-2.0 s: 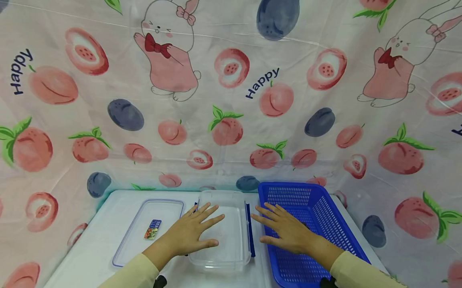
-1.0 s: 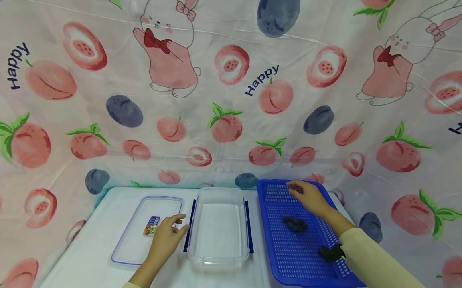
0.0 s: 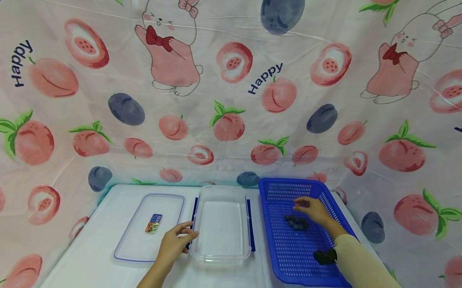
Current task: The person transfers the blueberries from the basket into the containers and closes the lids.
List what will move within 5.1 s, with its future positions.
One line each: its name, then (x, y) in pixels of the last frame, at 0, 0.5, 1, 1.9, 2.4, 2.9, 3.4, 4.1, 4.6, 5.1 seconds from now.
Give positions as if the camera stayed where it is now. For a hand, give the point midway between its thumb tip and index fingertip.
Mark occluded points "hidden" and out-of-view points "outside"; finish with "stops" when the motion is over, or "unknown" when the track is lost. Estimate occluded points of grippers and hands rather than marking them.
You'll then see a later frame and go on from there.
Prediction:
blueberry: (297, 220) (297, 220) (297, 220) (297, 220) (297, 220) (299, 216) (297, 208) (283, 205) (268, 208) (258, 210)
right hand: (295, 205) (301, 213) (299, 216) (298, 218) (297, 218) (299, 213) (298, 205) (282, 203) (268, 206) (257, 210)

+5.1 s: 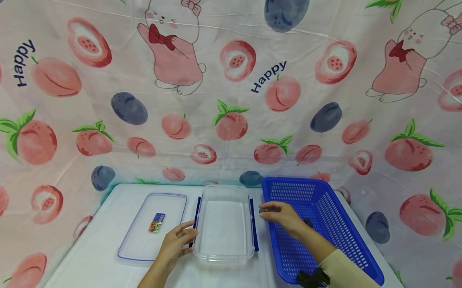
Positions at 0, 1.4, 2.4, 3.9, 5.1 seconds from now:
blueberry: (261, 210) (224, 212) (216, 221) (208, 218) (208, 218)
right hand: (260, 210) (226, 210) (217, 220) (255, 192) (300, 210)

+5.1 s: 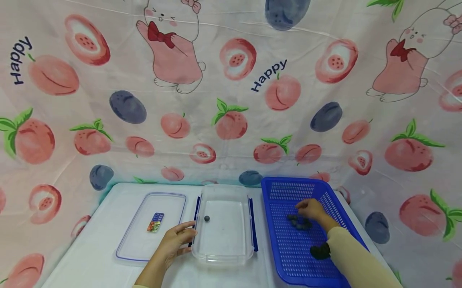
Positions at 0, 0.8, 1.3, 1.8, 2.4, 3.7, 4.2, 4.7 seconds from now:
blueberry: (295, 218) (293, 216) (293, 216) (292, 209) (287, 204) (256, 205) (240, 210) (231, 213)
right hand: (299, 210) (296, 215) (296, 215) (294, 209) (287, 203) (257, 205) (242, 208) (233, 211)

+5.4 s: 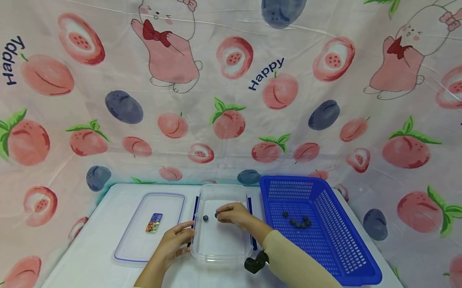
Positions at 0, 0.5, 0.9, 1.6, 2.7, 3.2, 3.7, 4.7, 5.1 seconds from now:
blueberry: (217, 215) (218, 219) (219, 221) (210, 223) stops
right hand: (219, 214) (219, 219) (219, 221) (229, 198) (291, 206) (287, 211) (286, 212) (285, 207) (284, 206)

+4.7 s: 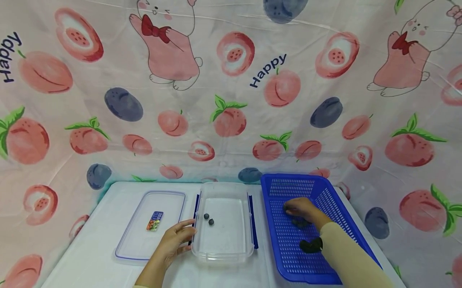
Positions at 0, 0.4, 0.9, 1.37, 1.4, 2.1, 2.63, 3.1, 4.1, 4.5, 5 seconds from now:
blueberry: (286, 207) (284, 206) (279, 207) (270, 206) (269, 206) (249, 211) (235, 216) (225, 211) (220, 213) (220, 218) (219, 221)
right hand: (286, 206) (285, 204) (279, 206) (271, 205) (270, 205) (250, 210) (235, 215) (226, 210) (219, 210) (220, 217) (221, 219)

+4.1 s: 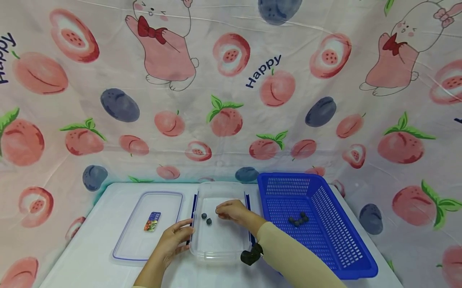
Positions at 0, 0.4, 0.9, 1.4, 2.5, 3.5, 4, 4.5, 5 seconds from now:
right hand: (217, 209) (218, 217) (218, 218) (231, 198) (302, 199) (302, 211) (301, 212) (303, 211) (303, 205)

